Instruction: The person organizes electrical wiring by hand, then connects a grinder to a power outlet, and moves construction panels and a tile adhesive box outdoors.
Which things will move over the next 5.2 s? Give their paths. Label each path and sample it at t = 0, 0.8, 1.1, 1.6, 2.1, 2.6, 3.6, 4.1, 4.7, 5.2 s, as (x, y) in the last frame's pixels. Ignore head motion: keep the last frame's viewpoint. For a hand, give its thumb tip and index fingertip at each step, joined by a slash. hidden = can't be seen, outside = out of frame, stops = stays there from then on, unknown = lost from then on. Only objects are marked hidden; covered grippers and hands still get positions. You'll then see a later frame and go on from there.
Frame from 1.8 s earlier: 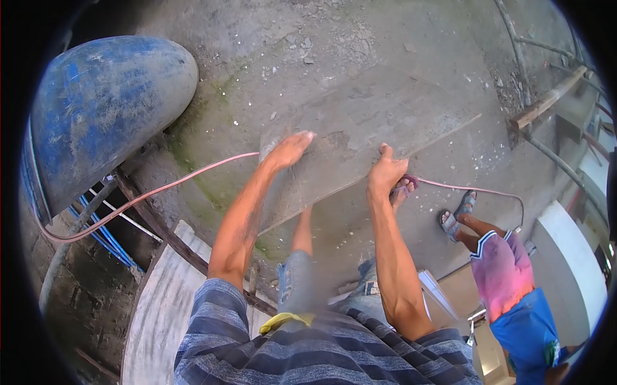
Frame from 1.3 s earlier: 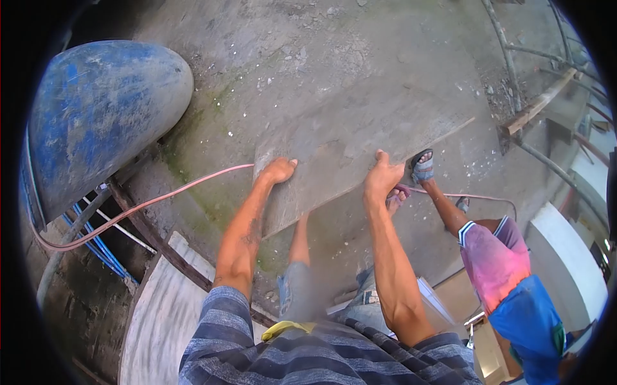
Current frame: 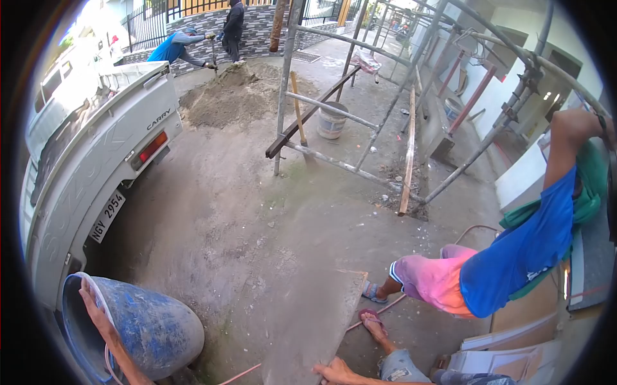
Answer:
grey rectangular tile panel: (316, 332) (330, 359) (341, 368) (341, 376) (365, 374) (365, 374) (383, 360) (400, 339) (420, 285) (419, 277)
left hand: (96, 296)/(100, 285) (218, 333)/(208, 328) (253, 361)/(240, 353) outside outside outside/(362, 384) outside/(366, 377) (386, 368)/(392, 350) (414, 303)/(413, 293) (405, 293)/(397, 287)
right hand: (313, 366)/(315, 363) (332, 384)/(329, 384) outside outside outside (373, 381)/(366, 382) (375, 375)/(372, 378) (392, 349)/(388, 351) (416, 287)/(413, 291) (443, 248)/(454, 250)

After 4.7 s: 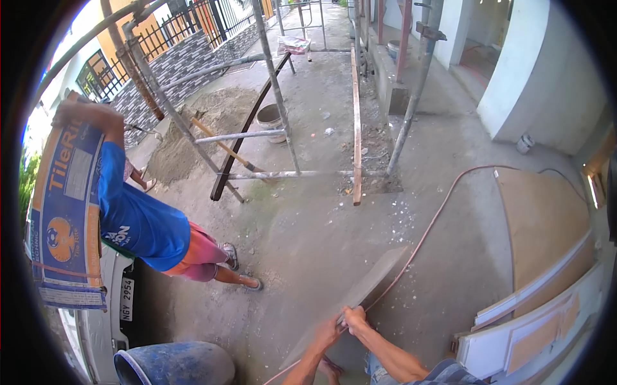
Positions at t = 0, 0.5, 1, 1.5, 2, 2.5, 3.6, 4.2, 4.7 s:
grey rectangular tile panel: (349, 304) (353, 291) (356, 280) (347, 276) (347, 275) (346, 277) (336, 284) (340, 282) (345, 275)
left hand: (341, 327)/(340, 315) (345, 309)/(338, 302) (360, 303)/(347, 297) (350, 298)/(340, 292) stops
right hand: (343, 308)/(344, 311) (377, 250)/(398, 245) (391, 235)/(396, 228) (380, 232)/(382, 226) stops

